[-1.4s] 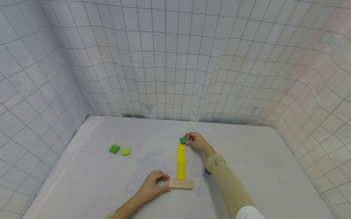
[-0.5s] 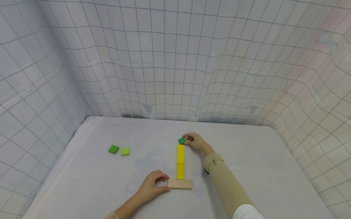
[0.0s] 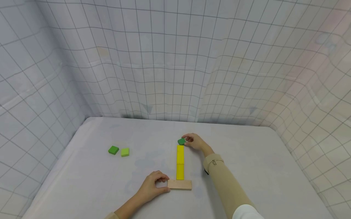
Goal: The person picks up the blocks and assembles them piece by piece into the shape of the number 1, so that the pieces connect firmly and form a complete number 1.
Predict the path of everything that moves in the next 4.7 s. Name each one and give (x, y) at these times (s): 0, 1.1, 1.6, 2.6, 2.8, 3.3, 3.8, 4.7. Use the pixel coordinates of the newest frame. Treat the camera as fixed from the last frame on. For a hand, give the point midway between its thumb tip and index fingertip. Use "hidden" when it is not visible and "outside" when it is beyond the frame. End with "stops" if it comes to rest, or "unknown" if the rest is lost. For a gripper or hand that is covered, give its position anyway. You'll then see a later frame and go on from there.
left hand: (165, 184) (164, 183) (151, 168) (115, 148) (112, 147) (110, 148) (109, 151) (108, 151)

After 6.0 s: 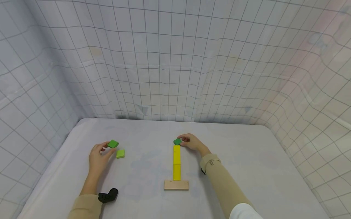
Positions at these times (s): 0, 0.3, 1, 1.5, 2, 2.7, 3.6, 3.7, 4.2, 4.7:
medium green square block: (113, 144) (119, 141) (138, 137) (151, 139) (163, 141) (169, 143) stops
left hand: (107, 145) (114, 142) (133, 138) (146, 139) (157, 142) (164, 144) stops

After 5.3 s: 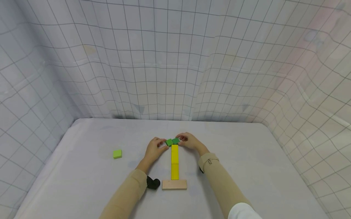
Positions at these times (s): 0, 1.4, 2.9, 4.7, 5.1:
left hand: (162, 144) (152, 141) (117, 150) (110, 154) (111, 154)

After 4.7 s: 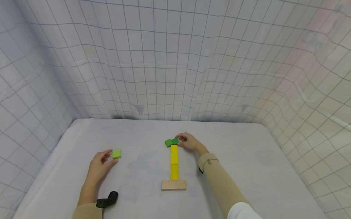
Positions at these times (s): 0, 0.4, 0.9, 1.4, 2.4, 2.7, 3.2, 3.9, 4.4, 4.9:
lime green square block: (117, 154) (117, 154) (117, 154) (117, 153) (139, 147) (146, 146) (154, 145) (160, 145) (163, 146) (163, 146)
left hand: (109, 155) (110, 154) (110, 154) (110, 154) (131, 148) (139, 147) (147, 145) (154, 146) (156, 147) (157, 148)

